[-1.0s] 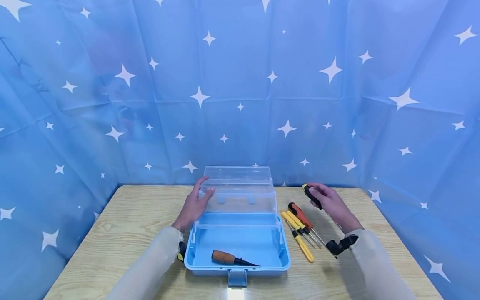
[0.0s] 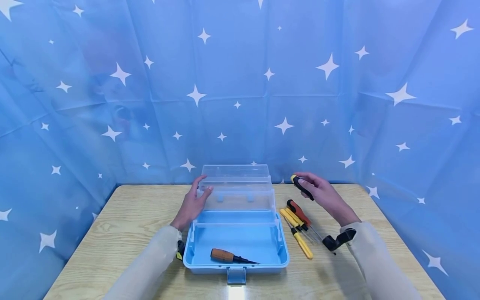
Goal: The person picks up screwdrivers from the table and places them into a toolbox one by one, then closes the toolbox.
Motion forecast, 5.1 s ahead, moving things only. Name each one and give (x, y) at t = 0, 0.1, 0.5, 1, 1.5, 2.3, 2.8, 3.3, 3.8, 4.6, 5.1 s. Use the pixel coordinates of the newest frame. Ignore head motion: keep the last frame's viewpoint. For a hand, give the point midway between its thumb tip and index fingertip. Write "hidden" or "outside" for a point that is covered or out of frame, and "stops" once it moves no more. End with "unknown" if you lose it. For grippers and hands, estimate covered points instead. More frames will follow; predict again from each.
black screwdriver with yellow cap: (305, 190) (304, 189) (300, 187) (292, 187) (284, 189) (269, 195) (262, 199) (253, 204) (244, 211) (232, 221) (227, 228)
right hand: (303, 178) (302, 178) (298, 176) (289, 177) (282, 179) (266, 187) (259, 193) (250, 199) (241, 208) (228, 220) (222, 225)

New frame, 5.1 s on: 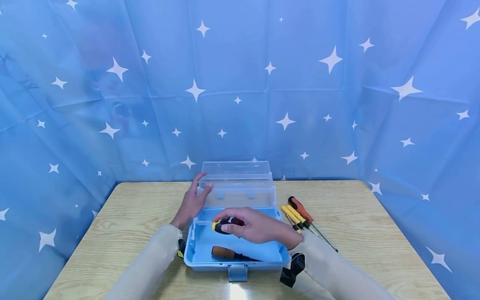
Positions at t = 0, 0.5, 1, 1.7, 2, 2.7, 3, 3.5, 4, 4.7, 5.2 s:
black screwdriver with yellow cap: (228, 227) (224, 234) (223, 239) (225, 242) (226, 246) (226, 249) (224, 249) (224, 250) (226, 251) (227, 259) (228, 260)
right hand: (223, 224) (219, 234) (219, 238) (221, 242) (222, 245) (222, 248) (219, 249) (219, 251) (222, 251) stops

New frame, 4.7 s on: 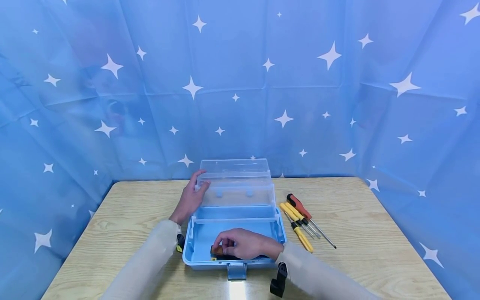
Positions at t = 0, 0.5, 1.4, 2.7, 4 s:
right hand: (224, 251) (224, 250) (221, 254) (246, 223) (288, 188)

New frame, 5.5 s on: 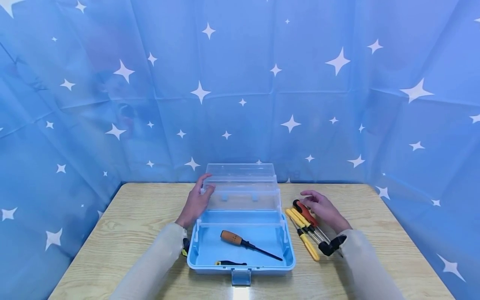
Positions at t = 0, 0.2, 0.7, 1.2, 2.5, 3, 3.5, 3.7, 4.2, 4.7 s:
orange and black screwdriver: (308, 216) (308, 216) (308, 216) (309, 216) (311, 209) (312, 205) (310, 202) (309, 201) (310, 199) (311, 191)
right hand: (307, 197) (306, 199) (305, 203) (305, 204) (309, 199) (311, 196) (308, 195) (308, 195) (309, 194) (310, 186)

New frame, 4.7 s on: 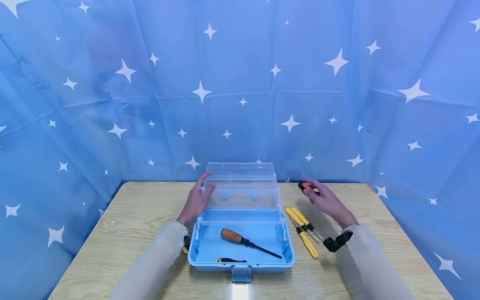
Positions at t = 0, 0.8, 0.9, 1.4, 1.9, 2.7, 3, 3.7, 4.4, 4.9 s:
orange and black screwdriver: (310, 190) (306, 182) (304, 182) (300, 183) (290, 183) (274, 189) (269, 192) (259, 201) (247, 212) (240, 217)
right hand: (309, 185) (303, 177) (303, 177) (297, 178) (287, 180) (271, 188) (265, 191) (255, 199) (241, 211) (234, 216)

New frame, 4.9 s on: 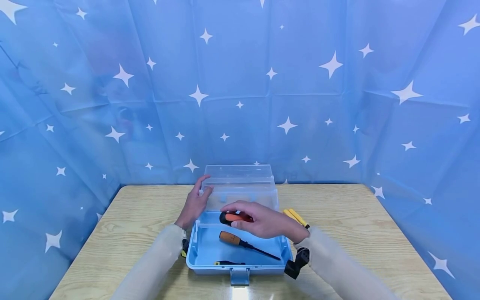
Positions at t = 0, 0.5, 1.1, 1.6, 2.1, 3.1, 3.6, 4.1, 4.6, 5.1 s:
orange and black screwdriver: (237, 219) (231, 224) (226, 231) (225, 238) (226, 241) (228, 247) (228, 248) stops
right hand: (232, 218) (226, 223) (221, 231) (219, 239) (220, 241) (222, 247) stops

